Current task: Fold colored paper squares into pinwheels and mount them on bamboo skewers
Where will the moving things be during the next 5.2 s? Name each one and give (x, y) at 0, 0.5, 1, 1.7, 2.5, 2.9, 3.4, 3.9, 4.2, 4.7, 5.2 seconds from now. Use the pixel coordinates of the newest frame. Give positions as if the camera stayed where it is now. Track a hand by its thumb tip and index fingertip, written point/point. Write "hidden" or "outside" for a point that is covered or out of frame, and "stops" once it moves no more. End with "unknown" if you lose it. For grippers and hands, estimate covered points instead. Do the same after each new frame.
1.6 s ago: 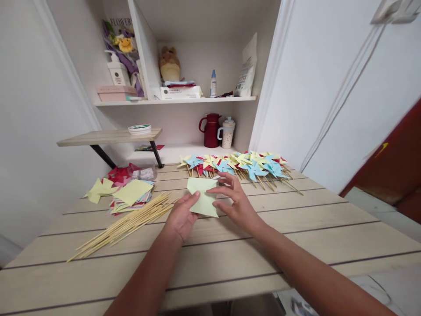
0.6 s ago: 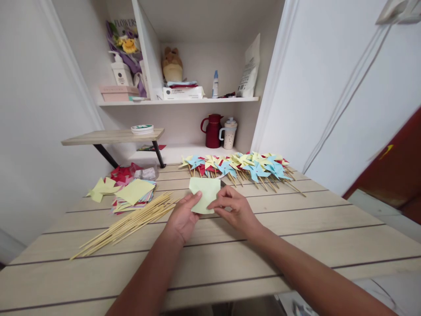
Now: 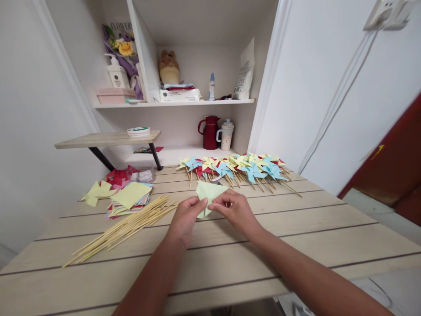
light green paper pinwheel: (209, 196) (208, 196) (208, 195) (216, 201) (215, 197) (212, 199) (204, 198) (199, 198) (201, 198) (205, 200) (206, 200)
left hand: (211, 200)/(212, 202) (211, 199)/(212, 199) (206, 198)/(205, 200) (211, 205)/(216, 208) (216, 201)/(213, 194) (214, 198)/(211, 194) (202, 195)/(203, 192) (200, 195)/(201, 193) (202, 195)/(202, 194) (209, 199)/(207, 196) (212, 200)/(209, 200)
right hand: (210, 205)/(214, 210) (210, 202)/(218, 210) (221, 192)/(225, 177) (214, 204)/(215, 205) (216, 197)/(213, 195) (215, 198)/(212, 197) (218, 200)/(218, 180) (212, 208)/(207, 206) (210, 210)/(207, 210) (210, 204)/(214, 207) (211, 203)/(216, 207)

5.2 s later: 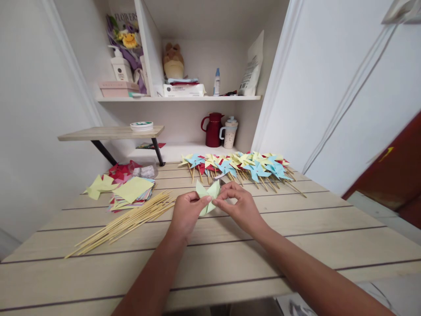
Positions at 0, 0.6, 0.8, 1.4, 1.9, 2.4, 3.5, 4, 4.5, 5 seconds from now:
light green paper pinwheel: (209, 197) (213, 198) (214, 201) (214, 203) (218, 191) (216, 194) (208, 194) (203, 194) (205, 196) (206, 197)
left hand: (215, 197)/(212, 196) (211, 197)/(213, 198) (213, 200)/(218, 201) (212, 200)/(215, 202) (217, 194)/(204, 178) (218, 195)/(215, 192) (210, 192)/(206, 194) (202, 191)/(199, 194) (206, 193)/(205, 196) (210, 195)/(207, 196)
right hand: (213, 200)/(218, 204) (225, 189)/(226, 175) (218, 201)/(217, 191) (217, 201)/(214, 199) (223, 191)/(220, 191) (220, 194)/(220, 195) (218, 195)/(216, 195) (223, 198)/(218, 194) (218, 207)/(213, 205) (215, 202)/(218, 204)

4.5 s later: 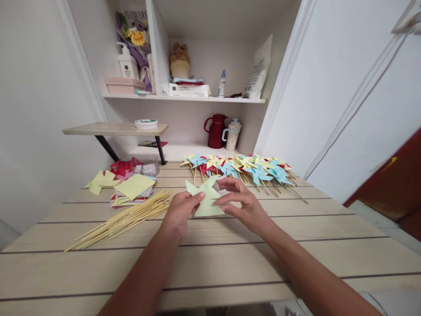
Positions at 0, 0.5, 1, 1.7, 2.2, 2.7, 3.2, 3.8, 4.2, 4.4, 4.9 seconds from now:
left hand: (208, 193)/(206, 196) (212, 195)/(209, 196) (216, 198)/(212, 198) (218, 199)/(215, 198) (214, 193)/(210, 193) (215, 193)/(211, 192) (213, 193)/(209, 194) (214, 193)/(211, 194) (217, 196)/(215, 197) (218, 196)/(215, 197) (220, 203)/(213, 186)
right hand: (220, 208)/(215, 206) (217, 203)/(219, 205) (217, 202)/(221, 205) (218, 203)/(222, 206) (231, 184)/(226, 178) (217, 201)/(214, 193) (214, 207)/(212, 202) (214, 202)/(212, 201) (215, 201)/(214, 201) (215, 200)/(214, 201) (217, 202)/(219, 205)

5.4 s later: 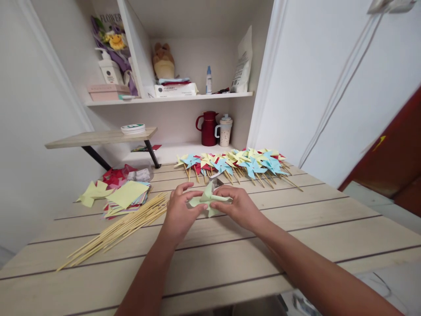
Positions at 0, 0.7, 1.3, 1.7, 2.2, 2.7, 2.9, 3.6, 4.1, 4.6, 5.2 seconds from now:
light green paper pinwheel: (209, 199) (208, 201) (196, 196) (188, 192) (189, 186) (186, 187) (184, 188) (184, 188) (187, 190) stops
left hand: (204, 204)/(204, 194) (206, 203)/(208, 204) (198, 200)/(197, 196) (190, 196)/(187, 193) (194, 192)/(192, 190) (190, 191)/(187, 189) (189, 191)/(186, 189) (190, 192)/(187, 190) (192, 193)/(189, 190) stops
right hand: (211, 203)/(211, 204) (208, 206)/(211, 208) (219, 185)/(217, 184) (226, 178)/(223, 181) (233, 184)/(232, 185) (224, 180)/(219, 172) (219, 179)/(214, 173) (221, 189)/(215, 189) (223, 186)/(217, 186) (223, 179)/(220, 179) (214, 193)/(212, 191)

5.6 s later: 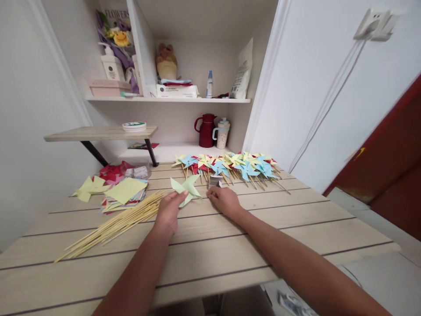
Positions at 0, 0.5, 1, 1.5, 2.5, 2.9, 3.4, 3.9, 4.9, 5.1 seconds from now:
small metal pin: (207, 196) (210, 202) (211, 196) (211, 197) (215, 201) (213, 201) (212, 202) (216, 206) (217, 208) hidden
right hand: (211, 196)/(208, 198) (212, 202)/(213, 205) (215, 194)/(212, 194) (214, 197)/(212, 199) (218, 200)/(218, 204) (217, 201)/(212, 201) (216, 202)/(210, 204) (222, 208)/(218, 208) (224, 209)/(218, 211) (222, 212)/(218, 210)

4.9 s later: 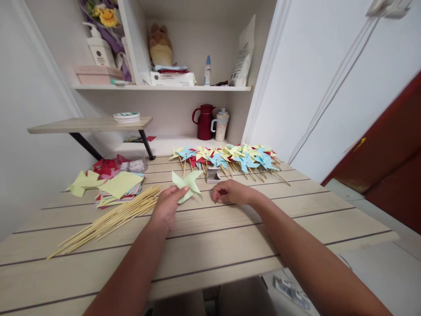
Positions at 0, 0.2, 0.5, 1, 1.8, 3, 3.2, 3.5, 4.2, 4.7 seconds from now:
light green paper pinwheel: (187, 184) (187, 184) (187, 185) (187, 185) (187, 184) (189, 182) (191, 182) (190, 181) (193, 181) (195, 181)
right hand: (222, 202)/(216, 203) (221, 204)/(217, 203) (220, 205)/(216, 202) (219, 205)/(218, 204) (217, 204)/(217, 205) (198, 188)/(200, 189) stops

